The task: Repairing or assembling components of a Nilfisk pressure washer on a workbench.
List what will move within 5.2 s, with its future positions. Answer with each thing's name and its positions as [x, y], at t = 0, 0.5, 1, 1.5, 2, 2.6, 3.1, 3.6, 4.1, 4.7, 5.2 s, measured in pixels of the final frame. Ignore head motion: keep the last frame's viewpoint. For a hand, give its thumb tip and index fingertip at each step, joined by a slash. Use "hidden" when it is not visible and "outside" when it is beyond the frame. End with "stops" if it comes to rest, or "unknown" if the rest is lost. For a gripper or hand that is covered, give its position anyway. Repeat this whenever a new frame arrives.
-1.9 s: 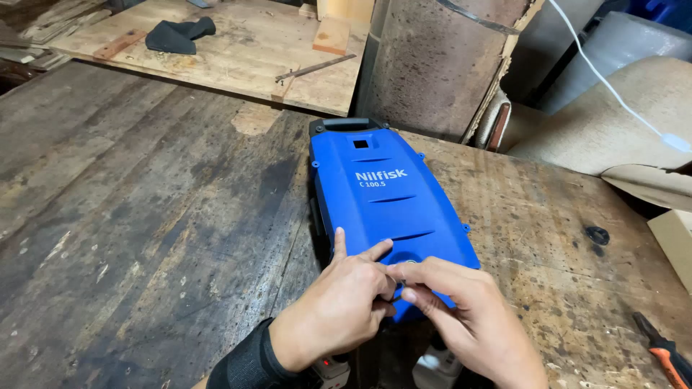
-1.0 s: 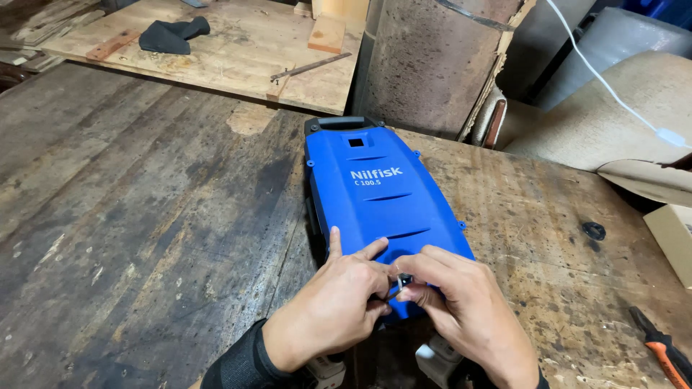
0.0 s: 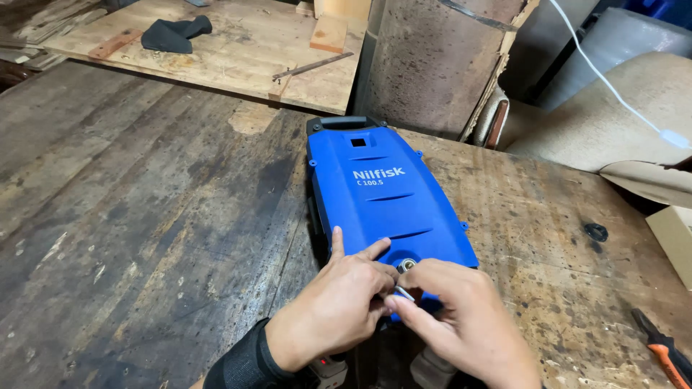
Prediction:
small metal hex key: [403, 293] [401, 298] [399, 308] hidden hidden hidden [404, 285] [399, 278] [401, 260] [536, 244] [500, 236]
left hand: [384, 310]/[394, 301] [372, 309]/[401, 301] [383, 314]/[396, 303] [383, 307]/[405, 293] [381, 307]/[396, 291] [383, 304]/[391, 293] [381, 310]/[379, 312] [383, 305]/[380, 299] [392, 307]/[393, 292] [317, 194]/[337, 163] [330, 146]/[322, 132]
right hand: [396, 300]/[405, 286] [420, 305]/[391, 285] [400, 312]/[399, 298] [389, 289]/[407, 287] [385, 289]/[404, 293] [392, 273]/[413, 294] [404, 301]/[394, 271] [398, 289]/[400, 268] [406, 263]/[408, 270] [548, 241]/[545, 239] [507, 238]/[506, 238]

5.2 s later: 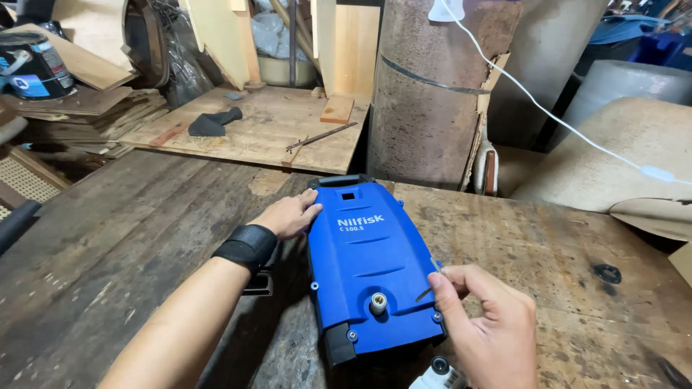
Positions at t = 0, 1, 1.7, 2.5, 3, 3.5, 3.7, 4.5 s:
blue Nilfisk pressure washer: [369, 257] [368, 253] [342, 251] [348, 253] stops
small metal hex key: [432, 277] [439, 268] [432, 267] [427, 265] [420, 275] [433, 268] [422, 284] [387, 285]
small silver screw: hidden hidden hidden hidden hidden hidden [320, 317] [378, 302]
left hand: [319, 207]/[316, 195] [308, 193]/[302, 196] [250, 240]/[243, 220] outside outside outside [313, 332]/[307, 324] [374, 310]/[374, 306]
right hand: [437, 278]/[441, 279] [443, 269]/[450, 268] [423, 275]/[427, 273] [434, 270]/[440, 273] [421, 275]/[425, 273] [438, 276]/[439, 275] [427, 282]/[432, 280] [396, 282]/[397, 275]

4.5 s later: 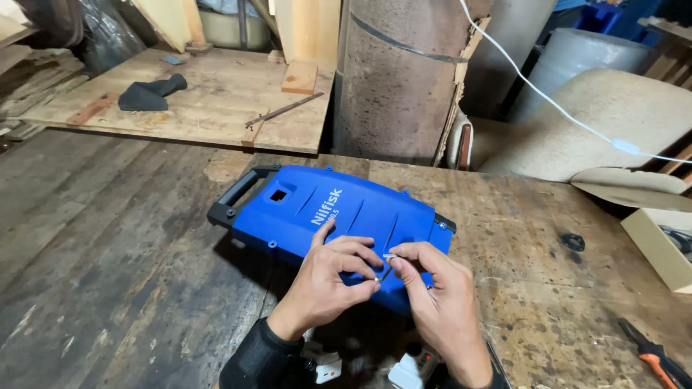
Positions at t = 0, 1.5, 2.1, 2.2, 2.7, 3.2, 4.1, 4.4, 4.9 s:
small metal hex key: [388, 264] [374, 260] [383, 326] [384, 334] [373, 285] [365, 254] [369, 274] [378, 278] [378, 273]
left hand: [373, 289]/[372, 285] [366, 293]/[363, 284] [359, 293]/[353, 296] [359, 302]/[355, 304] [364, 322]/[363, 313] [369, 286]/[363, 278] [372, 294]/[362, 287] [372, 299]/[365, 291] [368, 298]/[361, 288]
right hand: [398, 260]/[398, 253] [378, 273]/[378, 271] [391, 332]/[385, 327] [393, 342]/[386, 335] [375, 301]/[375, 302] [365, 272]/[369, 270] [376, 284]/[368, 260] [384, 287]/[377, 268] [393, 286]/[364, 257]

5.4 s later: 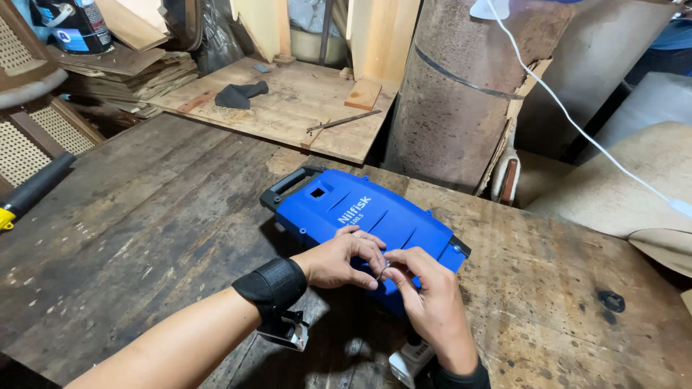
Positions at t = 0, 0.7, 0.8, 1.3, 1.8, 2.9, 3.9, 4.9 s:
small metal hex key: [386, 264] [379, 272] [377, 271] [375, 274] [376, 275] hidden [382, 274] hidden
right hand: [391, 269]/[391, 257] [390, 279]/[378, 261] [400, 285]/[378, 263] [387, 280]/[375, 267] [385, 286]/[376, 272] [390, 277]/[372, 257] [378, 276]/[387, 276] [372, 270]/[376, 268]

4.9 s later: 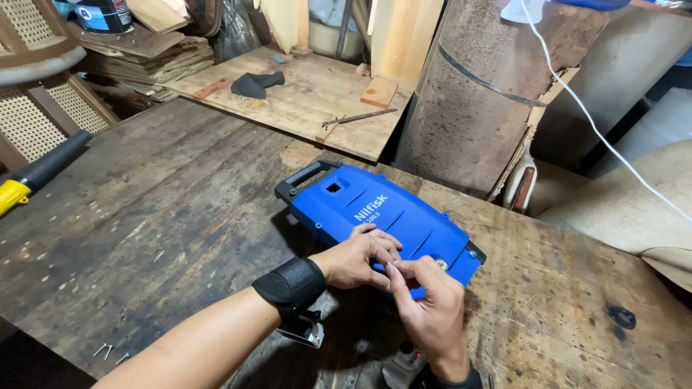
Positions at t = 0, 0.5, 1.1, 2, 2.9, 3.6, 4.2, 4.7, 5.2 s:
right hand: [390, 270]/[394, 269] [403, 271]/[397, 248] [394, 271]/[406, 279] [401, 276]/[398, 264] [403, 273]/[396, 250] [408, 273]/[400, 258] [389, 266]/[401, 272] [400, 256]/[407, 257] [405, 271]/[411, 263]

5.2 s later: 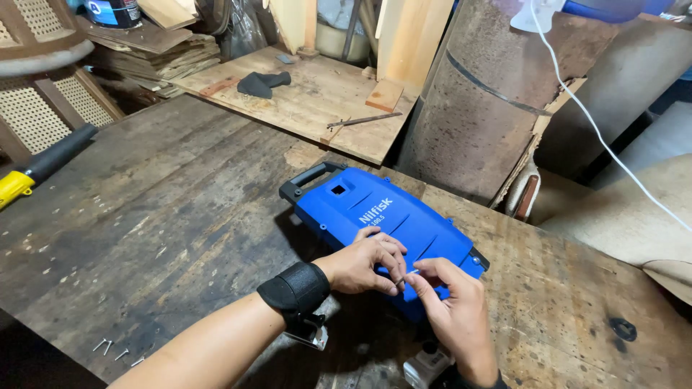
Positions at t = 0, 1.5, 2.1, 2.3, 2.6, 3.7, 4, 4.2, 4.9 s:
right hand: [411, 275]/[417, 267] [399, 273]/[406, 276] [408, 272]/[406, 252] [407, 276]/[402, 252] [405, 274]/[404, 257] [405, 283]/[401, 268] [394, 267]/[410, 284] [404, 264]/[416, 285] [403, 274]/[410, 267]

